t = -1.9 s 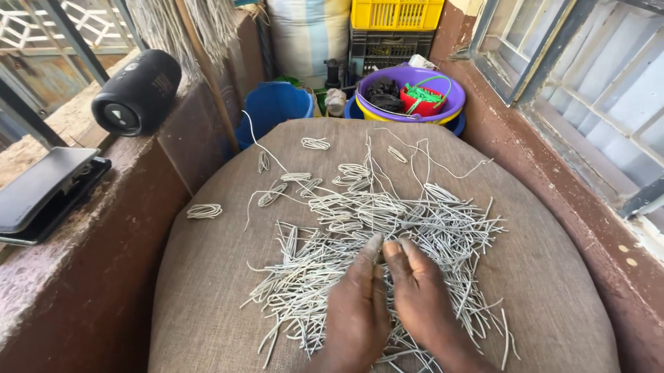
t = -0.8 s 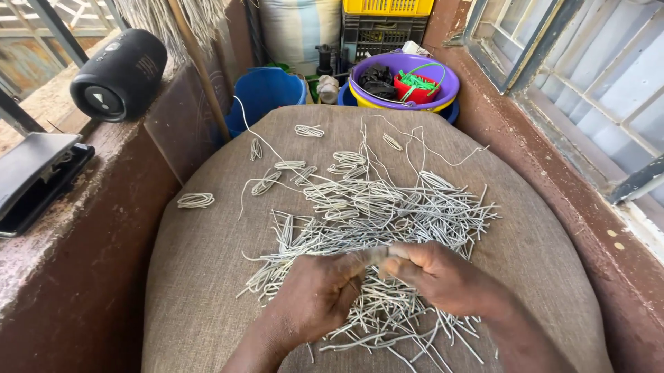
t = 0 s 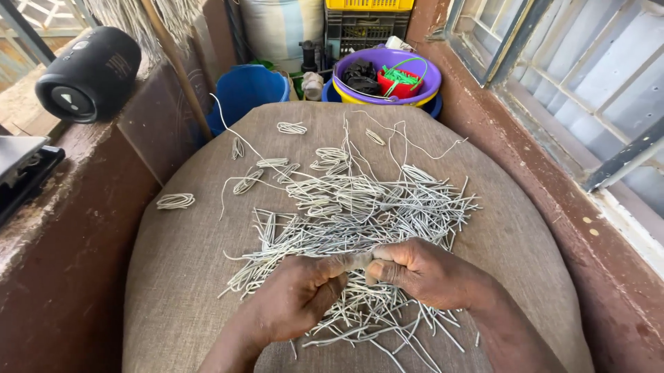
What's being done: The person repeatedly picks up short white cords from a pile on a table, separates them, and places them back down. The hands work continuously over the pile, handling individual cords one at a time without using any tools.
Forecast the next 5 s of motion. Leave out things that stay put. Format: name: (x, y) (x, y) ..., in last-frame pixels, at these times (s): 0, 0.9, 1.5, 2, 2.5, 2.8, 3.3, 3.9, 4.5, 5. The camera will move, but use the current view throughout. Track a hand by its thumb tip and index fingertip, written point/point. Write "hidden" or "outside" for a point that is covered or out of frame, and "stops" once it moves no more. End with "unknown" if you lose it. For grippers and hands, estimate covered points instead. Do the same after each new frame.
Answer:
short white cord: (368, 260) (361, 248) (373, 286) hidden hidden hidden hidden hidden hidden hidden
tangled bunch of white cords: hidden hidden hidden hidden (365, 192) (364, 192) (383, 179) (407, 153) (419, 141) (409, 152)
long wavy white cord: (251, 147) (251, 147) (251, 147) (251, 147) (251, 147) (251, 147) (251, 147) (265, 143) (257, 181) (257, 181)
left hand: (345, 281)/(372, 254) (344, 271)/(359, 228) (340, 295)/(380, 280) (342, 253)/(339, 214) (327, 252)/(334, 219) (321, 258)/(337, 224) (317, 256)/(334, 230) (318, 245)/(331, 229) stops
right hand: (369, 270)/(389, 287) (375, 250)/(373, 270) (381, 298)/(413, 305) (363, 242)/(357, 214) (395, 212)/(397, 193) (392, 202)/(397, 211) (420, 178)/(423, 179) (456, 158)/(460, 148) (462, 161)/(464, 153) (445, 168)/(447, 162)

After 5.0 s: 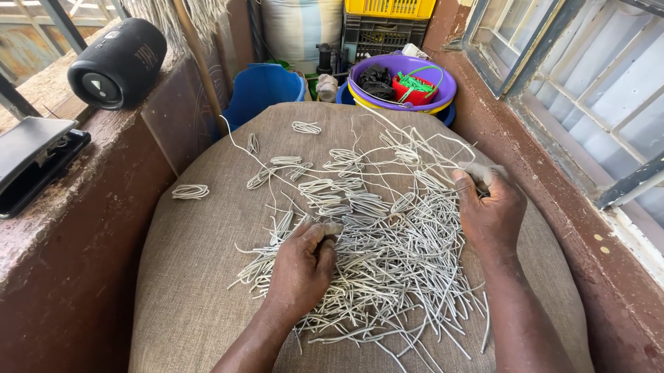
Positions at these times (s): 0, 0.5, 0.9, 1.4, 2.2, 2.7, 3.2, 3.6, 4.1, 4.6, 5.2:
tangled bunch of white cords: (423, 155) (373, 202) (359, 211) (382, 209) (376, 199) (423, 171) (446, 168) (464, 223) (464, 223) (464, 223) hidden
long wavy white cord: (272, 173) (272, 173) (272, 173) (272, 173) (272, 173) (272, 173) (272, 173) (272, 173) (273, 178) (339, 104) (441, 144)
left hand: (328, 241)/(341, 228) (337, 237)/(342, 227) (367, 255)/(351, 235) (346, 248)/(347, 232) (337, 259)/(352, 251) (337, 259)/(353, 252) (336, 257)/(353, 252) (336, 259)/(355, 252) (335, 261)/(356, 251) (329, 244)/(345, 236) (331, 249)/(346, 240)
right hand: (458, 173)/(461, 168) (403, 222)/(405, 217) (392, 236)/(385, 223) (404, 214)/(408, 213) (397, 216)/(401, 183) (438, 183)/(458, 166) (451, 179)/(463, 178) (414, 191)/(405, 178) (395, 199)/(386, 195) (416, 184)/(413, 174) (466, 186)/(458, 173)

